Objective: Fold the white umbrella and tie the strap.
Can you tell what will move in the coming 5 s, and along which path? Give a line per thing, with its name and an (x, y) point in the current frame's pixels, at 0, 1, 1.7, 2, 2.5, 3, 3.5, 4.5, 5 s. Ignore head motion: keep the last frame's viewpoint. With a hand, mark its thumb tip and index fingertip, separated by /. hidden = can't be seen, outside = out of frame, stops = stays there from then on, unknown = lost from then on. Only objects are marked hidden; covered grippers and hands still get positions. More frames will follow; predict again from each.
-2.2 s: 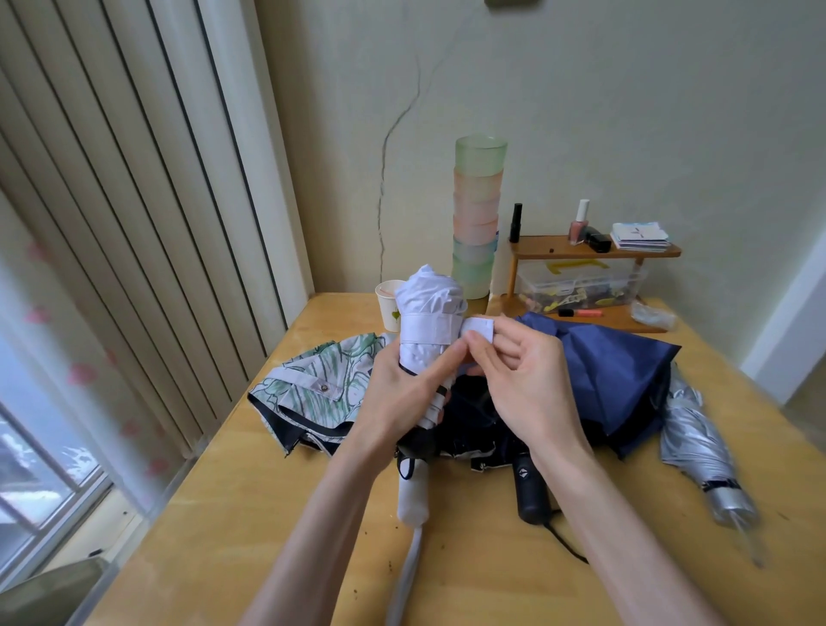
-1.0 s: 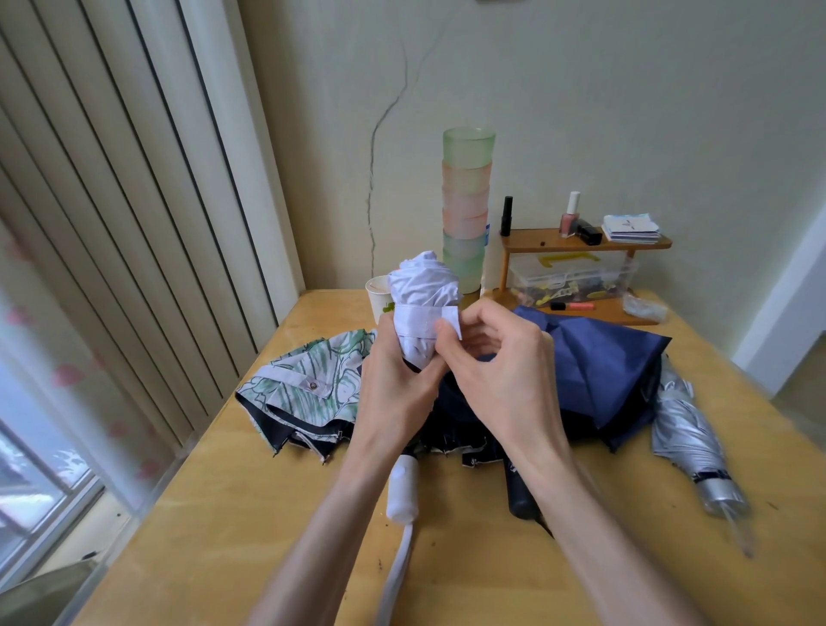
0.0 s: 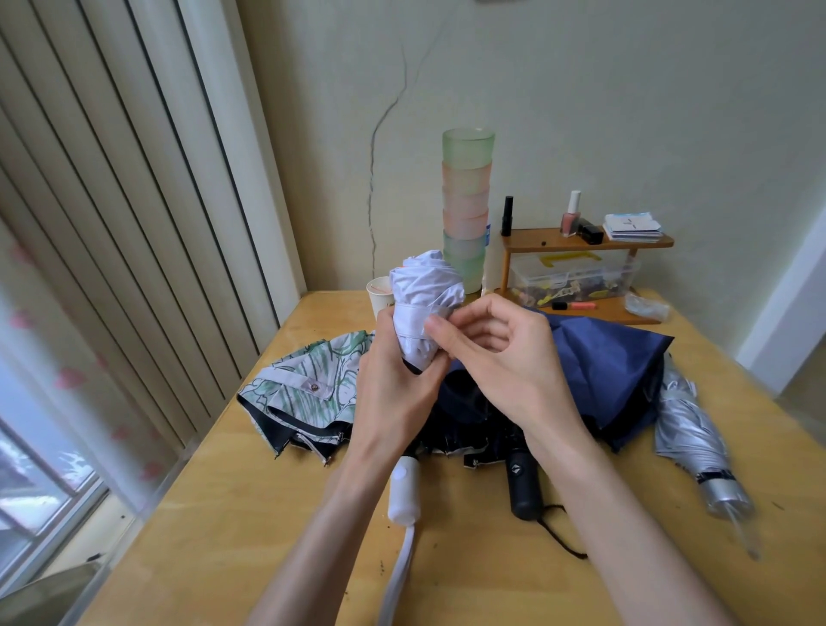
white umbrella with black stripes: (421, 346) (428, 350) (432, 357) (432, 358) (458, 347) (451, 355) (445, 371) (442, 359) (433, 358)
left hand: (451, 341)/(424, 316) (461, 345)/(444, 315) (412, 300)/(439, 312) (403, 300)/(431, 341) (415, 307)/(399, 302) (412, 322)/(412, 314) (395, 339)/(383, 350) (412, 322)/(392, 332) (402, 309)/(395, 308)
right hand: (430, 323)/(449, 329) (444, 322)/(468, 298) (433, 325)/(427, 316) (422, 331)/(422, 331) (416, 347)/(443, 318) (408, 367)/(439, 327) (408, 394)/(425, 349) (406, 359)/(430, 316) (423, 350)/(417, 340)

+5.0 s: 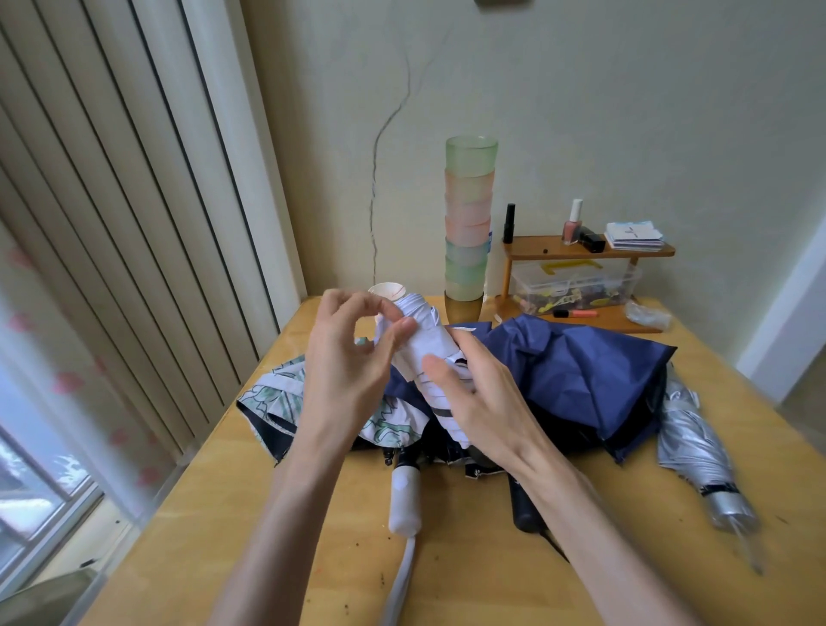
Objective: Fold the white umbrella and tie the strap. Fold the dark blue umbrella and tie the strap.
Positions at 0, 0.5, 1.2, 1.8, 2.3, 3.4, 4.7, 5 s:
white umbrella with black stripes: (438, 369) (439, 367) (509, 371) (729, 371) (687, 406) (693, 421) stops
dark blue umbrella: (542, 377) (542, 377) (542, 377) (542, 377) (542, 377) (532, 400) (462, 381) (458, 384)
left hand: (405, 318)/(398, 316) (391, 314)/(401, 295) (465, 350)/(430, 307) (534, 413)/(522, 354) (513, 416)/(498, 357) (516, 444)/(497, 404) (419, 326)/(420, 315) (441, 313)/(449, 306)
right hand: (426, 359)/(419, 349) (410, 377)/(421, 334) (480, 363)/(505, 319) (699, 376)/(730, 364) (633, 422)/(693, 383) (503, 390)/(535, 375) (539, 286)/(557, 271) (420, 325)/(431, 292)

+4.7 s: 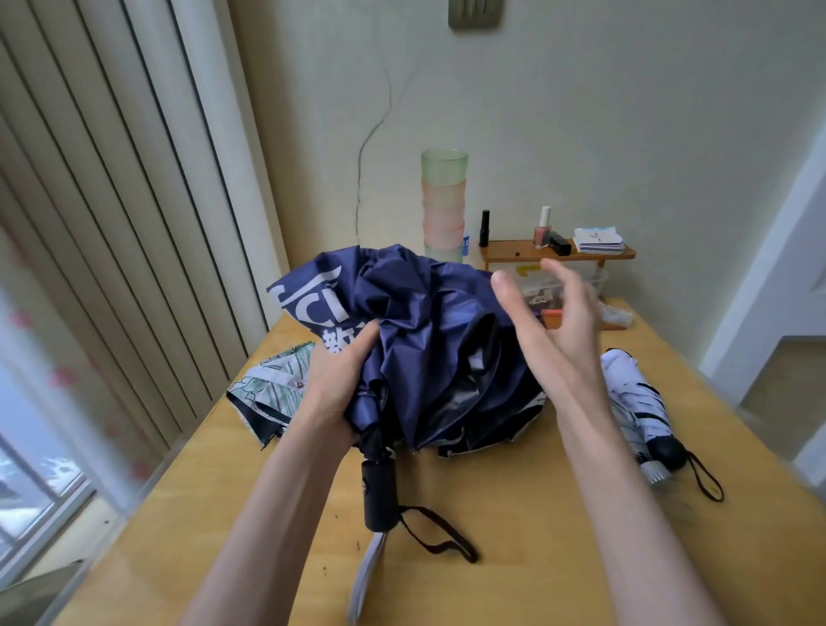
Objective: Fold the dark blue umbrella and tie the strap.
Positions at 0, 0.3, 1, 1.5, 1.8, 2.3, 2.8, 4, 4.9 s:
dark blue umbrella: (413, 355) (401, 350) (384, 355) (425, 368) (429, 375) (422, 382) (421, 368) (398, 355) (397, 342)
left hand: (389, 317)/(392, 308) (408, 305)/(417, 300) (427, 368)/(416, 344) (473, 399)/(365, 298) (471, 410)/(424, 345) (448, 416)/(400, 313) (462, 382)/(387, 291) (398, 322)/(409, 327) (393, 331)/(384, 307)
right hand: (487, 279)/(510, 269) (384, 313)/(396, 286) (393, 318)/(434, 271) (422, 320)/(446, 287) (395, 315)/(424, 285) (413, 314)/(429, 282) (390, 277)/(411, 275) (431, 334)/(453, 327) (461, 320)/(462, 285)

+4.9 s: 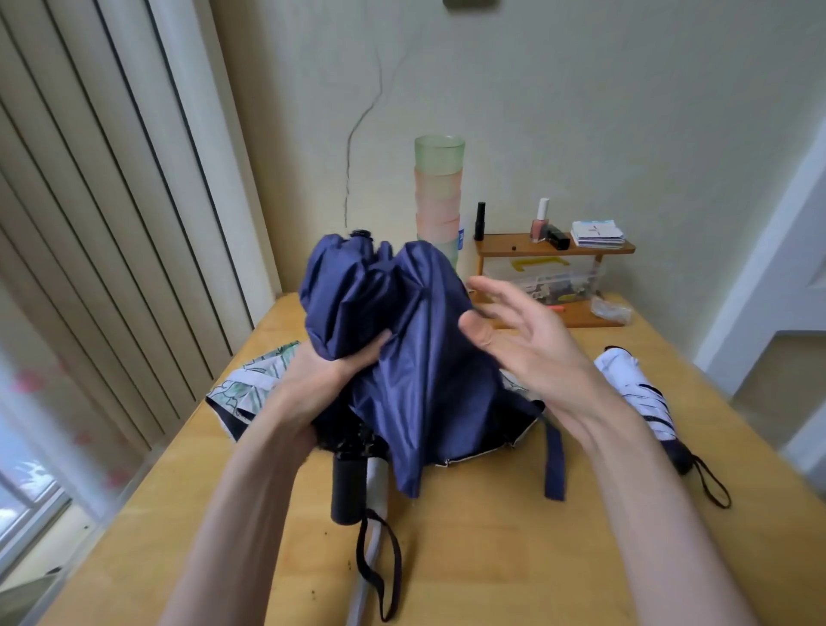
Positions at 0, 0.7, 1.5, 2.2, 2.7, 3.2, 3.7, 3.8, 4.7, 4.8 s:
dark blue umbrella: (394, 355) (445, 377) (467, 390) (468, 383) (474, 389) (485, 388) (459, 359) (424, 339) (363, 325) (360, 325)
left hand: (387, 335)/(376, 308) (460, 413)/(454, 383) (430, 334)/(459, 343) (369, 294)/(360, 258) (501, 456)/(497, 386) (517, 457)/(502, 407) (488, 406)/(480, 393) (462, 380)/(454, 366) (370, 344)/(363, 333) (368, 345)/(364, 331)
right hand: (462, 324)/(461, 284) (458, 320)/(479, 271) (472, 299)/(482, 269) (480, 295)/(520, 274) (452, 308)/(476, 278) (473, 297)/(494, 280) (468, 297)/(496, 258) (457, 322)/(467, 283) (465, 358)/(471, 275) (459, 355)/(469, 270)

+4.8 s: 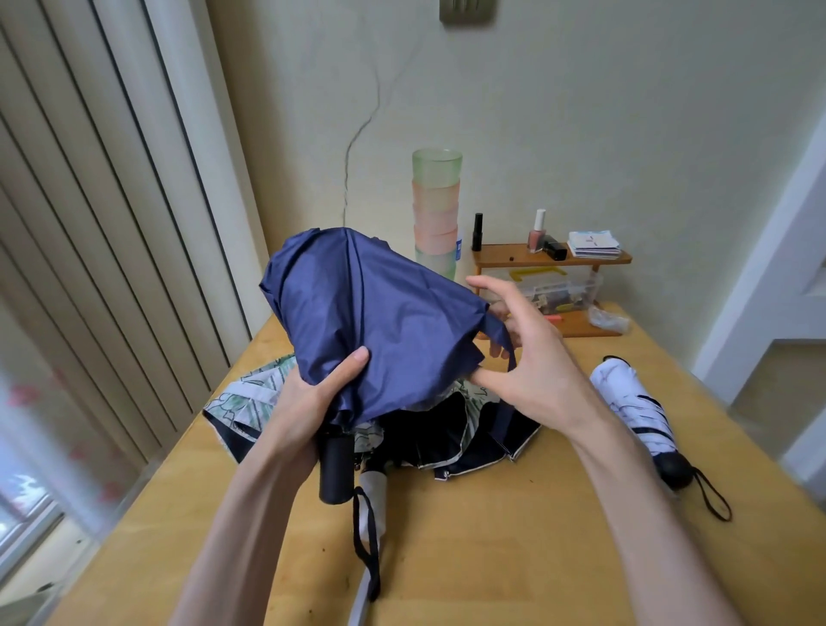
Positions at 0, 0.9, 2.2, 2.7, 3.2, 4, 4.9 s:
dark blue umbrella: (359, 338) (358, 328) (343, 329) (375, 356) (358, 343) (364, 340) (365, 338)
left hand: (367, 358)/(362, 344) (387, 377)/(362, 345) (366, 378)/(332, 349) (390, 406)/(349, 357) (364, 384)/(330, 349) (366, 388)/(344, 349) (370, 386)/(348, 353)
right hand: (458, 368)/(467, 283) (497, 328)/(530, 245) (454, 402)/(466, 287) (437, 358)/(439, 347) (464, 358)/(453, 336) (488, 357)/(475, 344) (480, 356)/(482, 319)

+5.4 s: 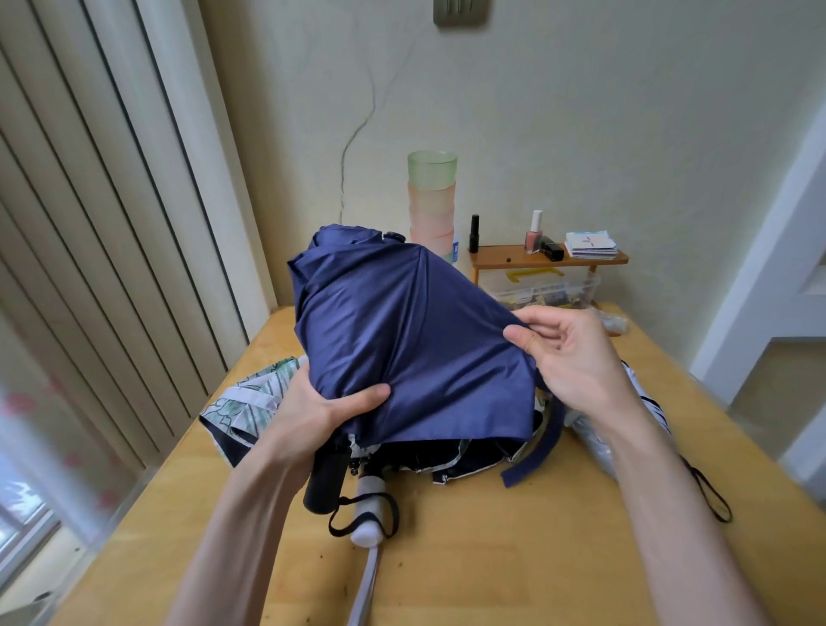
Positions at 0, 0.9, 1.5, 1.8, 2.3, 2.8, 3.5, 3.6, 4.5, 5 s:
dark blue umbrella: (385, 348) (364, 330) (349, 329) (348, 326) (357, 328) (371, 333) (402, 351) (393, 337) (393, 363) (443, 352)
left hand: (392, 402)/(355, 356) (386, 381)/(336, 354) (363, 373)/(320, 347) (370, 370)/(316, 343) (369, 365)/(317, 347) (376, 374)/(340, 338) (432, 387)/(433, 387) (416, 391)/(424, 387) (388, 420)/(419, 420) (496, 416)/(411, 281)
right hand: (504, 332)/(495, 322) (497, 333)/(493, 317) (487, 340)/(488, 333) (477, 363)/(473, 353) (475, 333)/(474, 337) (477, 313)/(468, 324) (368, 193)/(356, 188) (442, 183)/(435, 152) (407, 277)/(411, 257) (416, 246)/(443, 248)

